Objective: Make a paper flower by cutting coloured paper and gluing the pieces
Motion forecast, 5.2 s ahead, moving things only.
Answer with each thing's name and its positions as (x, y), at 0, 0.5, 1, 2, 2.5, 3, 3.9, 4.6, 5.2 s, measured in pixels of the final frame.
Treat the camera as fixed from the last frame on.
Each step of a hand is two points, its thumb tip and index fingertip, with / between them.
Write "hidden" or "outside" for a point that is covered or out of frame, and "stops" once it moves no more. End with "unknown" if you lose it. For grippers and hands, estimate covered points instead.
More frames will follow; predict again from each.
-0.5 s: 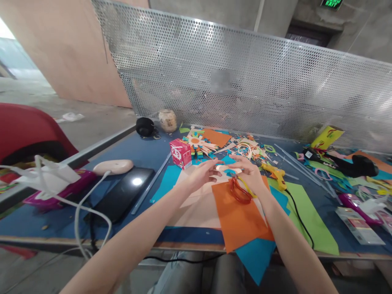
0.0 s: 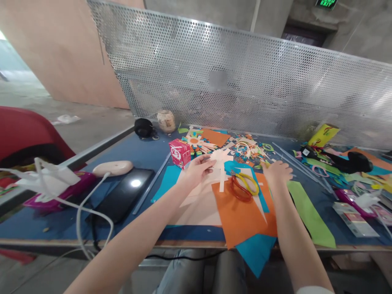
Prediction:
peach and blue paper flower: (221, 158) (219, 156) (215, 155) (213, 156) (213, 155) (212, 155) (220, 160) (226, 164) (225, 164)
yellow hot glue gun: (267, 164) (274, 165) (238, 152) (233, 153) (237, 152) (234, 154) (272, 155) (277, 170) (277, 170)
left hand: (216, 161)/(210, 157) (214, 160)/(208, 156) (211, 157)/(206, 155) (213, 158)/(207, 157) (211, 157)/(205, 155) (210, 157)/(203, 154) (215, 162)/(210, 158) (216, 161)/(220, 166) (222, 169)/(219, 148)
right hand: (263, 163)/(276, 162) (272, 167)/(288, 167) (246, 159)/(256, 153) (243, 162)/(242, 159) (248, 161)/(244, 158) (245, 163)/(241, 159) (269, 160)/(280, 158) (236, 164)/(236, 166) (233, 165)/(234, 168)

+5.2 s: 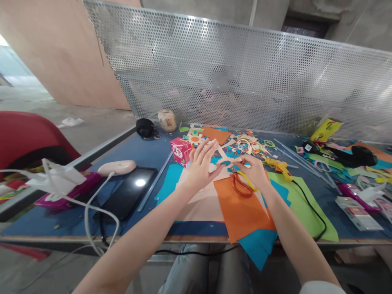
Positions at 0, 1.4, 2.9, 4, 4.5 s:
left hand: (223, 166)/(220, 145) (222, 167)/(225, 166) (216, 153)/(218, 156) (211, 150)/(219, 158) (221, 166)/(224, 158)
right hand: (234, 162)/(236, 164) (239, 165)/(236, 167) (231, 167)/(232, 168) (238, 163)/(236, 164) (239, 170)/(234, 168)

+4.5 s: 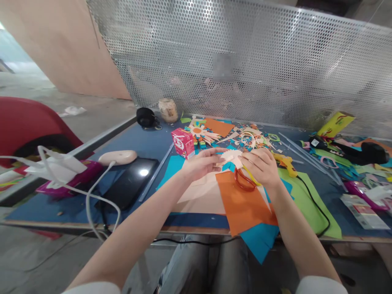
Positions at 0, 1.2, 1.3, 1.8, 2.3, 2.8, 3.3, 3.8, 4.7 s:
left hand: (224, 159)/(227, 151) (223, 157)/(224, 152) (223, 158)/(224, 153) (224, 159)/(225, 154) (220, 147)/(219, 143) (222, 151)/(222, 146) (222, 150)/(222, 147) (224, 153)/(223, 148) (223, 153)/(220, 143)
right hand: (243, 164)/(237, 161) (241, 162)/(229, 161) (242, 162)/(230, 161) (239, 164)/(230, 162) (236, 158)/(238, 160) (233, 160)/(236, 164) (233, 160)/(242, 165) (233, 160)/(239, 165) (234, 158)/(238, 161)

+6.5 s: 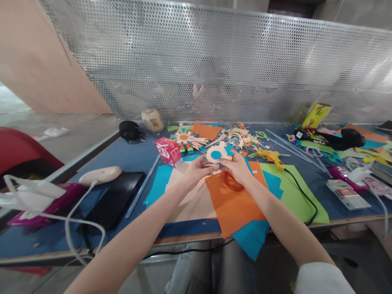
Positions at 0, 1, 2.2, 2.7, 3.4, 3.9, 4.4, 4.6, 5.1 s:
peach and blue paper flower: (217, 154) (209, 165) (239, 140) (237, 153) (226, 162) stops
left hand: (218, 168)/(214, 159) (219, 170)/(216, 160) (173, 148)/(173, 152) unknown
right hand: (218, 159)/(222, 152) (214, 168)/(211, 168) (241, 144)/(244, 147) (242, 154)/(245, 152) (231, 158)/(232, 153) (213, 184)/(206, 181) (208, 196)/(203, 196) (207, 200)/(201, 195) (220, 163)/(213, 163)

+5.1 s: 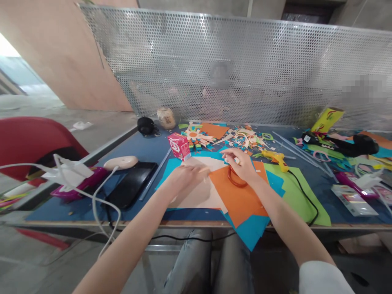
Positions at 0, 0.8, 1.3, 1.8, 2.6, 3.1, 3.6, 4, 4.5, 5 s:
notched orange paper sheet: (238, 196) (238, 196) (238, 196) (238, 196) (238, 196) (234, 189) (254, 164) (211, 140) (211, 141) (212, 143)
wide peach paper strip: (199, 173) (220, 151) (216, 151) (209, 165) hidden hidden hidden hidden (197, 181) (197, 181)
left hand: (195, 175)/(204, 168) (217, 150)/(215, 151) (212, 148)/(211, 152) (206, 162)/(214, 152) (217, 166)/(223, 156) (222, 169)/(229, 159) (214, 160)/(220, 156) (193, 135)/(209, 139) (205, 140)/(205, 138) (203, 139)/(204, 136)
right hand: (225, 158)/(219, 159) (218, 168)/(222, 151) (211, 175)/(218, 155) (240, 151)/(233, 145) (230, 168)/(226, 160) (238, 208)/(235, 198) (268, 146)/(279, 162) (218, 166)/(207, 157) (221, 166)/(219, 164) (232, 157)/(229, 156)

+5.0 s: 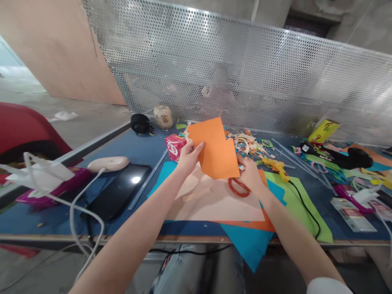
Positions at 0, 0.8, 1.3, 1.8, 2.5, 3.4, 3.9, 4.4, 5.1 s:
peach and blue paper flower: (233, 167) (233, 167) (228, 173) (241, 166) (234, 151) (210, 137) (216, 144) (223, 167) hidden
red and yellow scissors: (238, 185) (237, 181) (240, 177) (257, 177) (241, 164) (245, 157) (252, 154) (255, 154) (235, 160)
notched orange paper sheet: (214, 149) (207, 142) (198, 134) (201, 139) (197, 180) (171, 172) (175, 174) (192, 179) (218, 188)
left hand: (206, 144)/(206, 141) (202, 146)/(196, 136) (196, 142)/(191, 135) (197, 141)/(191, 133) (217, 152)/(221, 155) (197, 142)/(197, 153) (203, 146)/(196, 155) unknown
right hand: (235, 164)/(231, 163) (237, 183)/(240, 173) (244, 192)/(244, 172) (259, 172)/(257, 179) (239, 170)/(247, 147) (241, 163)/(257, 142) (246, 158)/(269, 139) (249, 164)/(283, 143) (242, 175)/(252, 154)

